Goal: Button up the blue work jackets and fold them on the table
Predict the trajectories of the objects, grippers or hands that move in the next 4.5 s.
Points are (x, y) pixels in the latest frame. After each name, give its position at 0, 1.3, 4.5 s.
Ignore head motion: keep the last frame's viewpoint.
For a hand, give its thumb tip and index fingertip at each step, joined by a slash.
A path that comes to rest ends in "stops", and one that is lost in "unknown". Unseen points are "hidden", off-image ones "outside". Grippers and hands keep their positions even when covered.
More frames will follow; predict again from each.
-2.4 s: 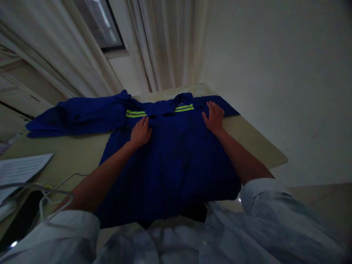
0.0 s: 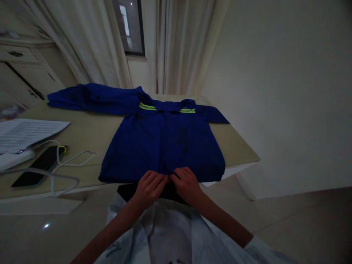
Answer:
left hand: (166, 181)/(170, 177) (170, 193)/(170, 196) (143, 96)/(140, 87)
right hand: (173, 176)/(172, 181) (170, 177)/(165, 170) (179, 115)/(178, 113)

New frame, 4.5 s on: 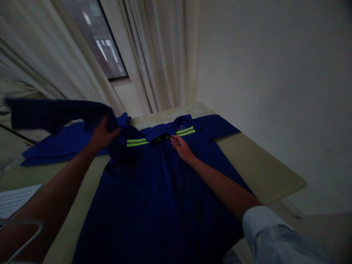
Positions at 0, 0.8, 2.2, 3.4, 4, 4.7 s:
dark blue work jacket with neon stripes: (168, 180) (169, 179) (171, 179) (156, 171) (149, 181) (143, 238)
left hand: (121, 129)/(117, 119) (128, 159)/(130, 144) (125, 143)/(132, 140) (106, 125)/(89, 121) (120, 254)/(112, 224) outside
right hand: (171, 141)/(170, 136) (190, 133)/(195, 131) (186, 144)/(177, 138) (179, 114)/(184, 103) (171, 262)/(163, 215) (288, 237)/(260, 215)

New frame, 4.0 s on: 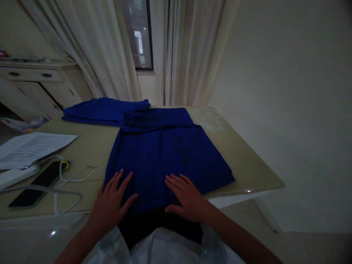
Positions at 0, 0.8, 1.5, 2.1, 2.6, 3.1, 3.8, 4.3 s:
dark blue work jacket with neon stripes: (162, 153) (160, 178) (156, 143) (164, 159) (175, 157) (210, 145) (218, 123) (220, 124)
left hand: (132, 195)/(129, 174) (87, 255)/(82, 234) (121, 141)/(112, 141) (134, 160)/(131, 159) (119, 162)/(113, 156) (128, 159)/(126, 153) (141, 124)/(136, 116) (134, 113)/(134, 115)
right hand: (170, 205)/(168, 178) (257, 199)/(241, 180) (177, 157)/(175, 142) (181, 175)/(182, 151) (184, 168)/(182, 146) (181, 148)/(191, 137) (203, 129)/(204, 123) (203, 127)/(204, 122)

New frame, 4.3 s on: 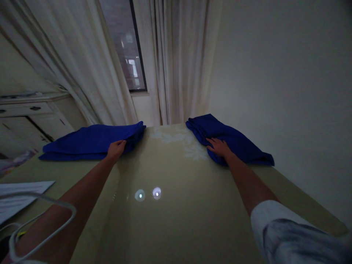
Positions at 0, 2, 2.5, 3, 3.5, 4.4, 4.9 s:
dark blue work jacket with neon stripes: (227, 141) (218, 127) stops
bright blue work jacket with neon stripes: (98, 139) (164, 237) (166, 217) (170, 202) (168, 204) (169, 199) (168, 208)
left hand: (126, 140)/(126, 142) (50, 223)/(71, 218) (151, 185)/(157, 182) (181, 167)/(181, 162) (93, 139)/(84, 133) (170, 155)/(167, 153) (168, 176)/(171, 163)
right hand: (208, 146)/(207, 139) (314, 263)/(260, 199) (172, 163)/(175, 151) unknown

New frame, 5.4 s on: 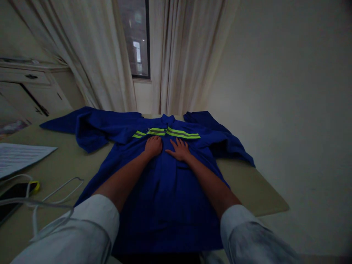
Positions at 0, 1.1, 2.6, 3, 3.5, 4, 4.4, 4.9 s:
left hand: (162, 144)/(164, 141) (165, 158)/(168, 152) (164, 156)/(167, 155) stops
right hand: (166, 152)/(171, 142) (170, 152)/(172, 150) (170, 155)/(170, 154) (169, 155)/(170, 154) (169, 156)/(170, 155) (169, 155)/(168, 153) (170, 155)/(170, 153) (171, 155)/(170, 156)

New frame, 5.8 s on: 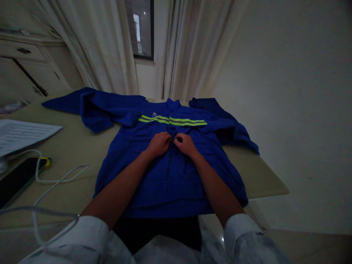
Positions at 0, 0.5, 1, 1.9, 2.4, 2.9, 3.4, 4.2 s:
left hand: (170, 140)/(172, 141) (169, 140)/(171, 142) (169, 141)/(171, 144) (173, 145)/(174, 146) (168, 142)/(167, 134) (171, 163)/(179, 161) (172, 162)/(171, 162) (172, 163)/(172, 162)
right hand: (175, 140)/(175, 142) (175, 142)/(174, 143) (175, 142)/(173, 142) (176, 139)/(176, 142) (177, 162)/(172, 161) (182, 164)/(179, 162) (177, 164)/(176, 162) (178, 164)/(177, 164)

